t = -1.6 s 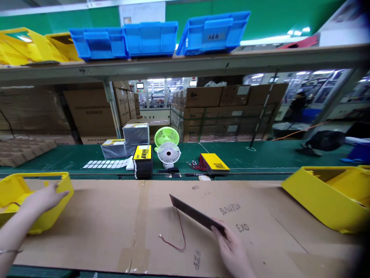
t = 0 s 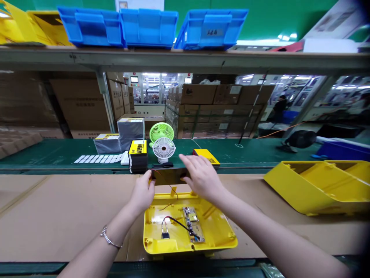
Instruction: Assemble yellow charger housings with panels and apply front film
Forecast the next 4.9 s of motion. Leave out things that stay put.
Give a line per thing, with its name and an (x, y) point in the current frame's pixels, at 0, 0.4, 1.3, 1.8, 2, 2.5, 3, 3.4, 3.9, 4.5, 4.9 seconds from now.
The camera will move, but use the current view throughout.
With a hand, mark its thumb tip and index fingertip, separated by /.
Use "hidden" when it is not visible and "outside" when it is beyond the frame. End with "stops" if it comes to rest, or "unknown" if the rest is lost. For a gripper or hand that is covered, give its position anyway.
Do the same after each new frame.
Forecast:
yellow QR-code panel with wire: (171, 176) (170, 187) (180, 188) (177, 190) (179, 176) (178, 185) (177, 186) (177, 186) (177, 189) (173, 183) (173, 183)
yellow charger housing: (188, 224) (191, 223) (189, 227) (195, 232) (189, 215) (181, 201) (178, 200) (178, 200) (178, 201) (168, 195) (168, 195)
printed adhesive front film: (138, 147) (138, 147) (138, 147) (138, 147) (138, 147) (138, 147) (138, 147) (138, 149) (158, 152) (185, 239) (183, 231)
left hand: (156, 180)/(160, 175) (156, 185)/(163, 179) (151, 189)/(156, 189) (151, 189)/(156, 188) (148, 186)/(156, 186) (161, 193)/(157, 172) (153, 159)/(152, 162) (136, 162)/(138, 157) (135, 149)/(130, 141) (185, 213)/(190, 201) (167, 199)/(194, 200)
right hand: (185, 176)/(180, 157) (180, 184)/(179, 183) (169, 201)/(158, 202) (197, 181)/(197, 184) (206, 181)/(203, 182) (196, 198)/(193, 175) (187, 171)/(185, 170) (188, 170)/(185, 171) (195, 165)/(193, 163) (188, 192)/(187, 197) (202, 206)/(198, 208)

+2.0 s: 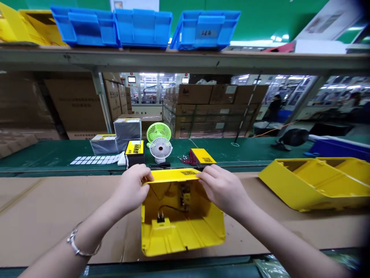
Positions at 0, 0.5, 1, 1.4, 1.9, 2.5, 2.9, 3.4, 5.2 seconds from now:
yellow QR-code panel with wire: (174, 175) (173, 184) (172, 185) (173, 185) (172, 189) (166, 182) stops
yellow charger housing: (182, 214) (175, 200) (174, 200) (174, 199) (173, 201) (161, 195) stops
printed adhesive front film: (135, 148) (135, 148) (135, 148) (135, 150) (153, 152) (177, 237) (176, 230) (178, 227) (158, 211)
left hand: (143, 186)/(151, 186) (156, 192)/(153, 172) (150, 159)/(148, 162) (133, 162)/(134, 157) (129, 149)/(124, 141) (178, 212)/(183, 200) (161, 198)/(188, 199) (176, 211)/(191, 198) (126, 180)/(148, 167)
right hand: (201, 180)/(198, 181) (191, 197)/(188, 174) (183, 171)/(181, 169) (183, 169)/(181, 170) (191, 165)/(188, 162) (181, 191)/(181, 196) (195, 205)/(190, 206) (186, 199)/(183, 194) unknown

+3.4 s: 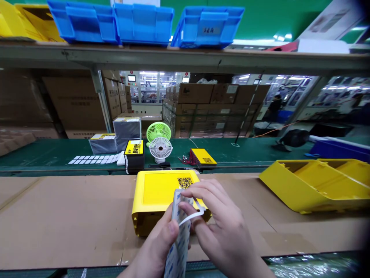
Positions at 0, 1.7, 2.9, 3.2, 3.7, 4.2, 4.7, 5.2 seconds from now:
yellow charger housing: (162, 202) (162, 202) (174, 208) (174, 207) (174, 204) (173, 204) (170, 205) (173, 204)
printed adhesive front film: (179, 236) (158, 216) (175, 187) (175, 188) (173, 188) (171, 187) (168, 187) (171, 186)
left hand: (176, 217)/(192, 202) (124, 183)/(147, 169) (171, 211)/(170, 178) (170, 213)/(172, 178) (154, 198)/(151, 172) (157, 199)/(157, 173) (163, 200)/(160, 174) (137, 220)/(135, 201)

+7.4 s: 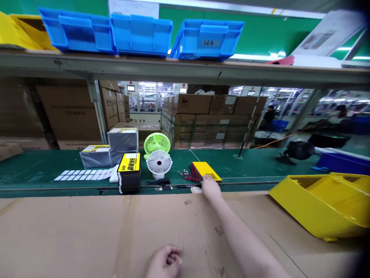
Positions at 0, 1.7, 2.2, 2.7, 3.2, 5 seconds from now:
yellow QR-code panel with wire: (206, 171) (204, 169) (204, 169) (203, 167) (216, 136) outside
right hand: (200, 182)/(202, 177) (202, 177)/(214, 176) (203, 177)/(215, 171) (202, 176)/(213, 168) (218, 163)/(230, 143) (277, 271)/(273, 264)

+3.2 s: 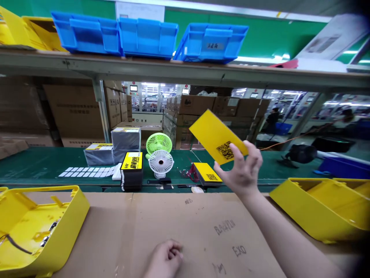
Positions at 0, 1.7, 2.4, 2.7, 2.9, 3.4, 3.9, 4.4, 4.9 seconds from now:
yellow QR-code panel with wire: (219, 137) outside (108, 255) outside (179, 270) (227, 211) (196, 205) (167, 204) (168, 211)
yellow charger housing: (40, 230) (40, 230) (40, 230) (40, 230) (40, 230) (5, 266) outside outside outside
left hand: (182, 255)/(184, 250) outside/(130, 233) (78, 270)/(92, 220) outside/(124, 224) outside/(127, 216) (107, 233)/(96, 215) (130, 214)/(130, 196) (140, 206)/(144, 195) (144, 213)/(150, 205)
right hand: (220, 163)/(232, 144) (274, 263)/(270, 257) unknown

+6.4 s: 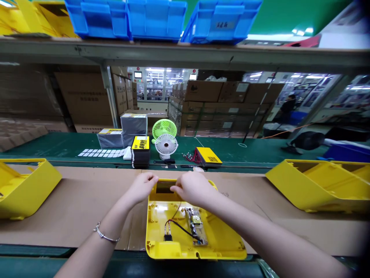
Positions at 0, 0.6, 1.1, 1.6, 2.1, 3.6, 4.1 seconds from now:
yellow QR-code panel with wire: (169, 187) (175, 186) (179, 180) (180, 182) (181, 185) (181, 186) (196, 185)
yellow charger housing: (192, 222) (191, 223) (195, 221) (184, 195) (186, 196) (186, 199) (198, 199)
printed adhesive front film: (140, 143) (140, 143) (140, 143) (140, 143) (140, 143) (139, 148) (174, 182)
left hand: (158, 177)/(160, 183) (151, 183)/(156, 182) (152, 179)/(157, 179) (164, 197)/(164, 173) (162, 168)/(161, 168) (133, 155)/(139, 150) (156, 153)/(149, 137)
right hand: (173, 186)/(181, 189) (173, 197)/(164, 198) (206, 177)/(205, 180) (203, 200)/(201, 193) (193, 173)/(191, 167) (191, 173)/(191, 173) (203, 164)/(201, 164)

